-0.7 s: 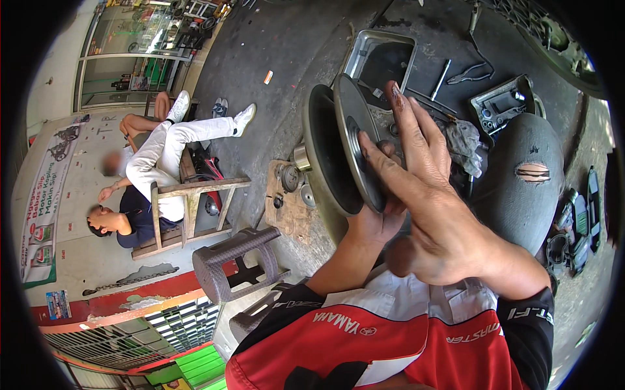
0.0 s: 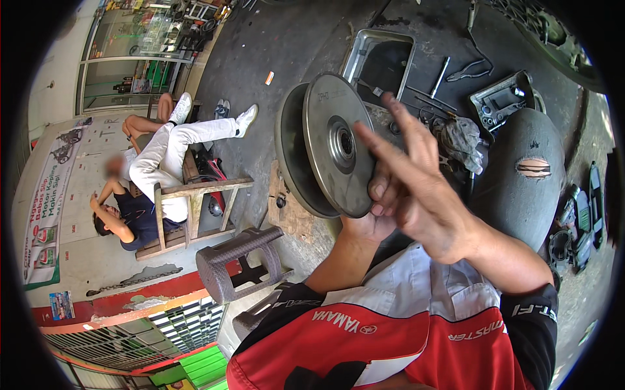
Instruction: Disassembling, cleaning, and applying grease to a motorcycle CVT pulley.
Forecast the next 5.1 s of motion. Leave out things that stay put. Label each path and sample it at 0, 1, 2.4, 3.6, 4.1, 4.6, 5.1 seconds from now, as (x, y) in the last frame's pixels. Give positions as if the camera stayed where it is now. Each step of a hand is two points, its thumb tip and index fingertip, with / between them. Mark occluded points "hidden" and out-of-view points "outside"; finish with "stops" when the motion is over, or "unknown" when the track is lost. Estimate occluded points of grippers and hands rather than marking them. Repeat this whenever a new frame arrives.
round metal CVT pulley: (327, 145) (342, 133) (310, 100) (375, 149) stops
crumpled grey rag: (463, 142) (463, 142) (463, 142) (391, 104) (396, 107) (406, 112) (450, 163)
left hand: (349, 162)/(379, 150) (343, 148)/(377, 150) (276, 94)/(290, 101) (342, 121)/(355, 122) (259, 34)/(273, 33) (338, 6)/(379, 21) (408, 137)/(398, 127)
right hand: (383, 235)/(366, 143) (415, 220)/(364, 134) (518, 76)/(495, 59) (410, 102)/(413, 92) unknown

